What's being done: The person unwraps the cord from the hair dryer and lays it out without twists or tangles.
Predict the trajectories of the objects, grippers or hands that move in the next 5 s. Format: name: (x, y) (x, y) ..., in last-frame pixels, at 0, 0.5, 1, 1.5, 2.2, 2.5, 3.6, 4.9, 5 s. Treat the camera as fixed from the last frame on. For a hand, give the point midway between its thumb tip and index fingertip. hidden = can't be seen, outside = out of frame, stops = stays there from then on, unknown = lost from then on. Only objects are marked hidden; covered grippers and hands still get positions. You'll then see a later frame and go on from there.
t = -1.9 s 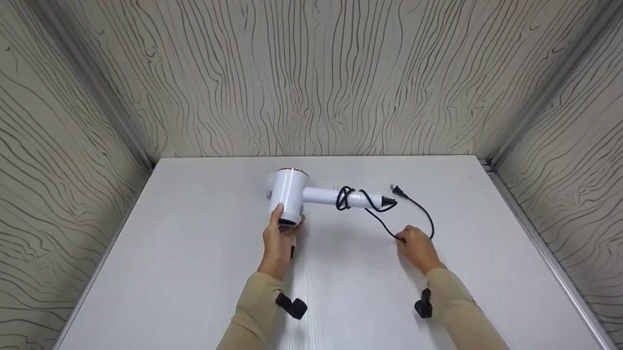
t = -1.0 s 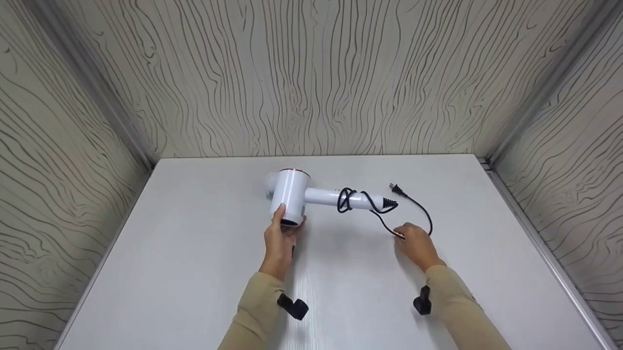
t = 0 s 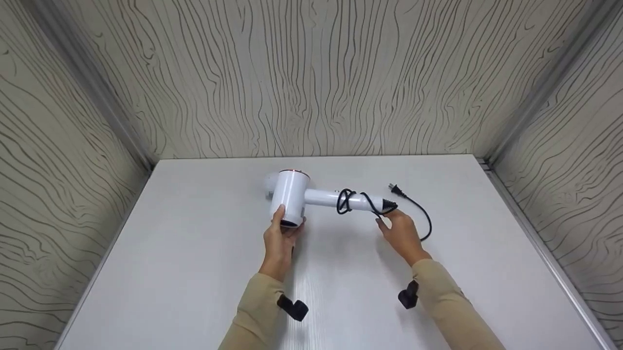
white hair dryer with black cord: (311, 196) (311, 197) (312, 200) (320, 210) (322, 219) (324, 222) (318, 216) (287, 196) (286, 195)
left hand: (292, 216) (291, 216) (292, 216) (299, 219) (301, 224) (303, 225) (298, 224) (273, 218) (271, 217)
right hand: (385, 225) (381, 223) (385, 224) (390, 217) (397, 215) (398, 214) (410, 207) (410, 251) (409, 252)

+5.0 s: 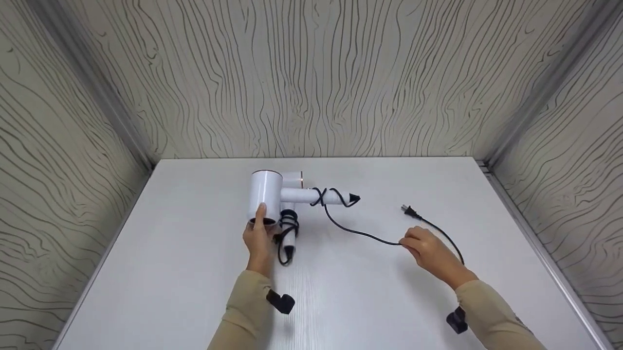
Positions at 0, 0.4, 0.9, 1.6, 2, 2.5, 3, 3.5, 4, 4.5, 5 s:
right hand: (408, 253) (408, 258) (411, 254) (407, 254) (406, 253) (402, 249) (387, 240) (376, 231) (363, 227) (360, 227) (364, 224)

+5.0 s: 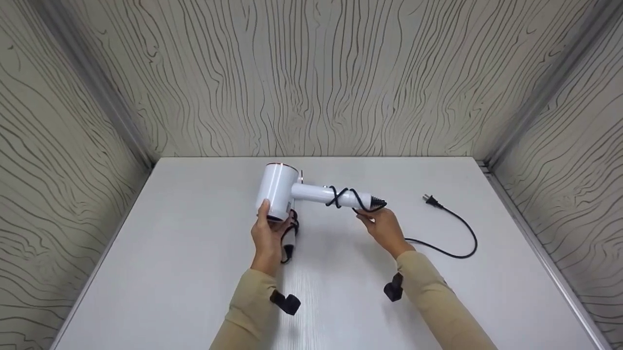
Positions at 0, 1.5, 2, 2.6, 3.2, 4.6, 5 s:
white hair dryer with black cord: (298, 192) (302, 199) (305, 203) (306, 208) (307, 209) (287, 193) (281, 189)
left hand: (277, 210) (280, 213) (283, 214) (285, 219) (286, 220) (271, 212) (265, 209)
right hand: (365, 223) (378, 208) (385, 202) (392, 197) (396, 194) (390, 222) (381, 241)

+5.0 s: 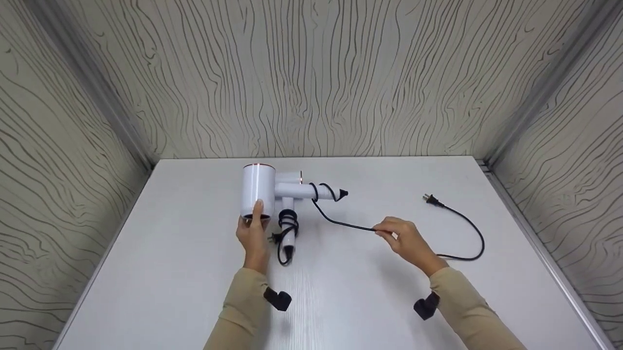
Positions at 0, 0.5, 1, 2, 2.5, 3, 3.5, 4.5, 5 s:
right hand: (381, 241) (374, 262) (378, 265) (382, 253) (382, 253) (383, 250) (378, 240) (365, 220) (362, 219)

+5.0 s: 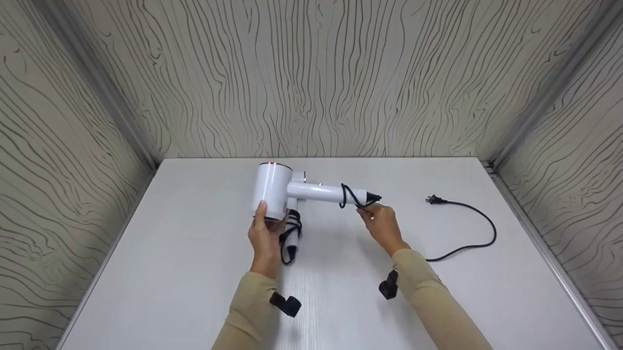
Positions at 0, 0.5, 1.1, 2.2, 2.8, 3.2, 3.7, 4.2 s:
white hair dryer with black cord: (293, 190) (296, 195) (301, 201) (315, 220) (319, 224) (318, 224) (313, 222) (306, 217)
left hand: (273, 211) (273, 212) (278, 213) (292, 223) (297, 225) (297, 224) (296, 225) (286, 224)
right hand: (365, 219) (369, 220) (373, 213) (383, 208) stops

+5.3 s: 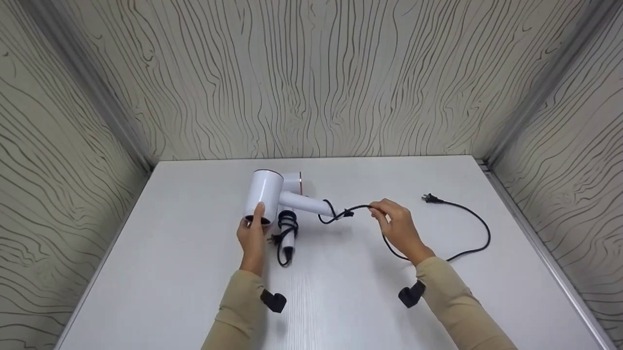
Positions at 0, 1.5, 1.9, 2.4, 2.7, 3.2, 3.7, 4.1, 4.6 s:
white hair dryer with black cord: (285, 198) (283, 190) (283, 184) (283, 184) (284, 184) stops
right hand: (376, 218) (372, 245) (374, 246) (378, 247) (377, 247) (375, 247) (373, 245) (365, 241) (353, 234)

